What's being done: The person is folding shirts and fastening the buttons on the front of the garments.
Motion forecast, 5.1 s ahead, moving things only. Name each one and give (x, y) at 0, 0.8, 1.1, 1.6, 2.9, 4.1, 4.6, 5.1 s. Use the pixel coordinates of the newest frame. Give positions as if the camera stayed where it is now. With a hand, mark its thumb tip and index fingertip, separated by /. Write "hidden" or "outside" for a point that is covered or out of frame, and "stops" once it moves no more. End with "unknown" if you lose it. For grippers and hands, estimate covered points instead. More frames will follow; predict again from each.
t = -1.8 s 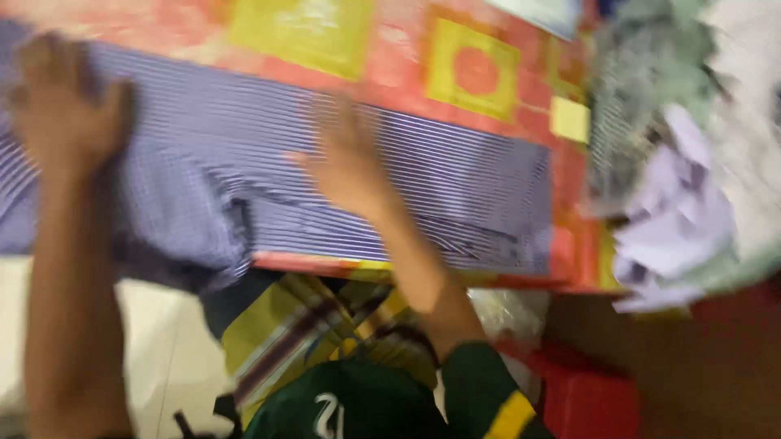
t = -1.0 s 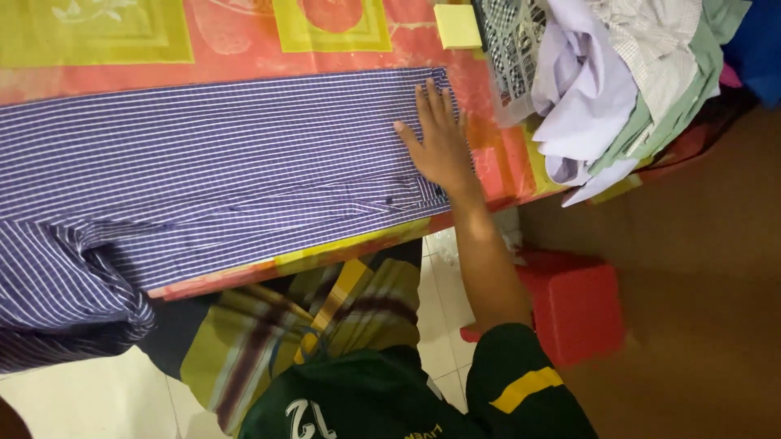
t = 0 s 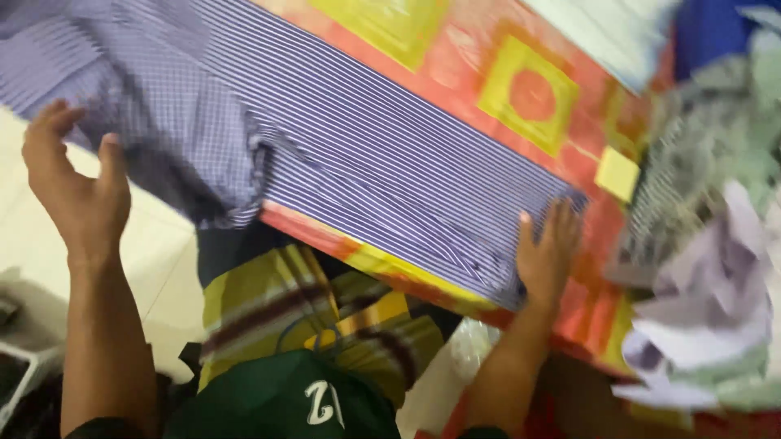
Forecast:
purple striped shirt: (287, 134) (278, 143) (276, 143) (277, 134) (298, 141) (299, 144) (312, 140) (296, 133)
left hand: (108, 144)/(82, 115) (78, 104)/(69, 105) outside (334, 209)/(345, 200) (258, 132)/(255, 112) outside unknown
right hand: (524, 218)/(558, 201) (524, 217)/(557, 200) (527, 215)/(560, 200) (489, 146)/(427, 141) (527, 197)/(559, 175) (581, 205)/(606, 197) (573, 202)/(596, 190) (452, 152)/(465, 145)

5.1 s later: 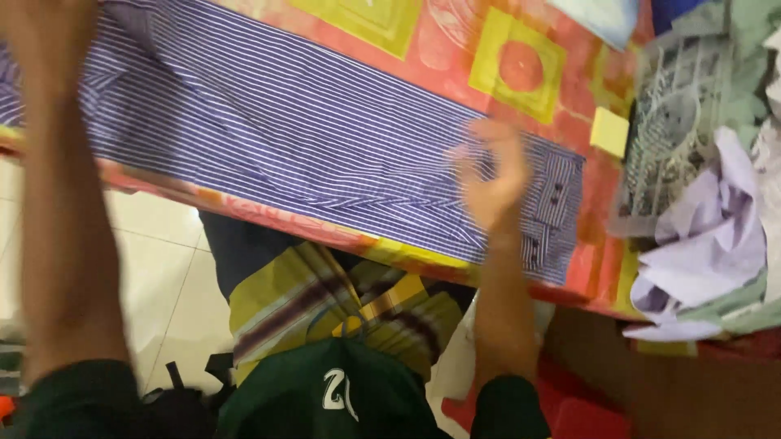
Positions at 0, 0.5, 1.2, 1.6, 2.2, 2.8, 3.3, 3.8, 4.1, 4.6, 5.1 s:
left hand: outside (258, 112)/(238, 106) (248, 137)/(210, 118) (239, 37)/(186, 13) (191, 12)/outside (200, 20)/outside (194, 27)/(142, 6) unknown
right hand: (458, 141)/(470, 133) (294, 187)/(290, 167) (308, 195)/(303, 162) (300, 208)/(283, 160) (200, 159)/(201, 94) (308, 230)/(307, 172) (415, 167)/(453, 122) (470, 170)/(509, 140) (473, 168)/(507, 138) (479, 167)/(508, 139) (480, 173)/(509, 144)

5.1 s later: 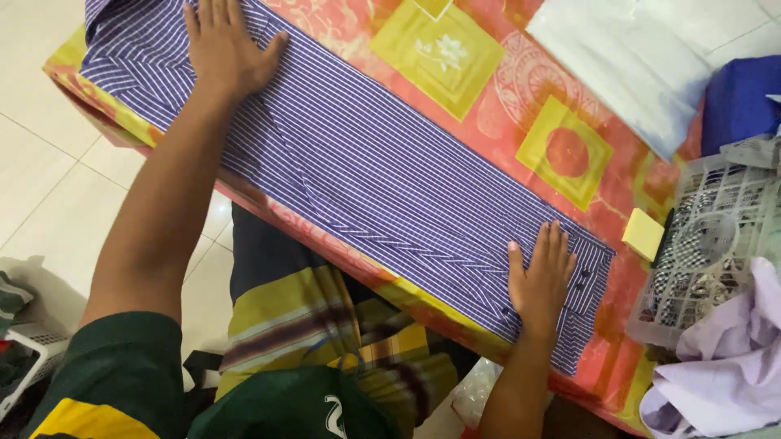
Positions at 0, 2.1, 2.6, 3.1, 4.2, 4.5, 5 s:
right hand: (514, 243)/(548, 223) (492, 249)/(537, 219) (536, 272)/(578, 256) (542, 267)/(575, 252) (607, 295)/(601, 271) (647, 321)/(619, 278) (682, 422)/(667, 367)

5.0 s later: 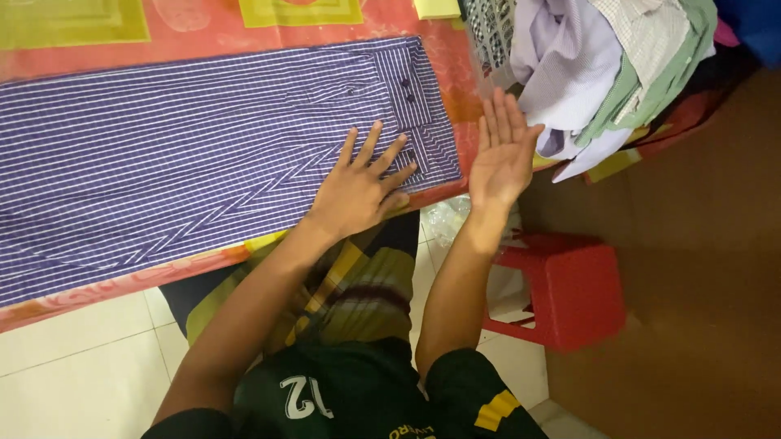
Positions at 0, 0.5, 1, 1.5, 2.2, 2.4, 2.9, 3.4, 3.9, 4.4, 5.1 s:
purple striped shirt: (189, 159) (189, 159) (176, 161) (170, 165) (105, 173) (87, 173) (68, 178) (59, 178) (42, 184) stops
left hand: (413, 195)/(416, 167) (411, 200)/(398, 173) (330, 120)/(332, 119) (354, 136)/(351, 128) (215, 99)/(260, 75) (170, 99)/(201, 72) (213, 131)/(218, 112) (183, 130)/(180, 118) (138, 111)/(106, 89) (279, 125)/(253, 82) (234, 106)/(194, 67)
right hand: (545, 131)/(512, 95) (526, 146)/(494, 117) (503, 139)/(476, 113) (433, 77)/(402, 108) (249, 136)/(247, 67) (238, 142)/(229, 85) (286, 134)/(275, 98) (248, 163)/(245, 110) (246, 167)/(246, 107) (252, 166)/(255, 110) (226, 98)/(226, 53)

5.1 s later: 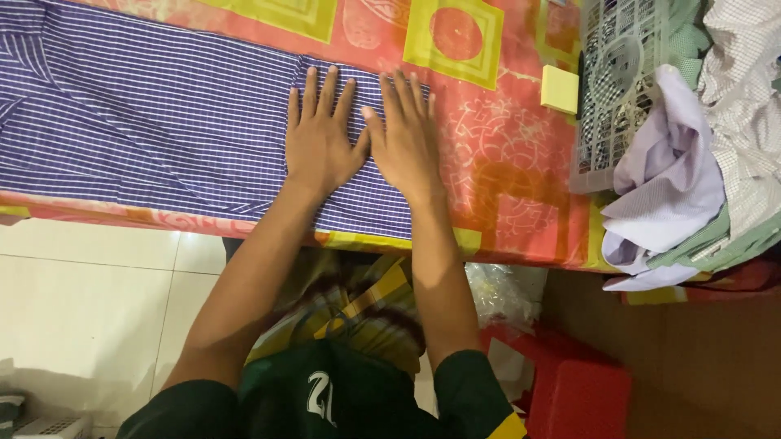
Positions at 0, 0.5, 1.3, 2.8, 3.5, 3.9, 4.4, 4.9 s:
left hand: (371, 121)/(350, 78) (344, 100)/(321, 64) (386, 196)/(364, 139) (339, 100)/(333, 65) (326, 97)/(325, 70) (334, 101)/(323, 64) stops
right hand: (369, 112)/(382, 78) (374, 110)/(402, 83) (379, 114)/(399, 86) (414, 126)/(414, 87) (404, 123)/(396, 97) (398, 117)/(423, 91) (399, 114)/(418, 90) (421, 148)/(431, 115)

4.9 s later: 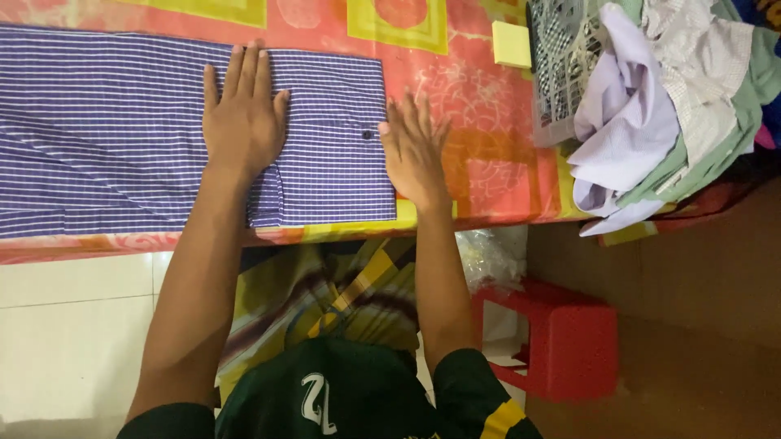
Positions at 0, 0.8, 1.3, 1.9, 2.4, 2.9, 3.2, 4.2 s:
left hand: (284, 87)/(264, 47) (299, 99)/(296, 61) (359, 148)/(344, 109) (367, 149)/(368, 142) (407, 190)/(393, 143) (396, 169)/(389, 163) (370, 140)/(357, 130) (380, 136)/(366, 136)
right hand: (383, 122)/(389, 86) (397, 139)/(372, 112) (436, 136)/(391, 120) (440, 135)/(390, 157) (458, 135)/(403, 148) (459, 131)/(406, 142) (452, 130)/(403, 143) (442, 129)/(397, 146)

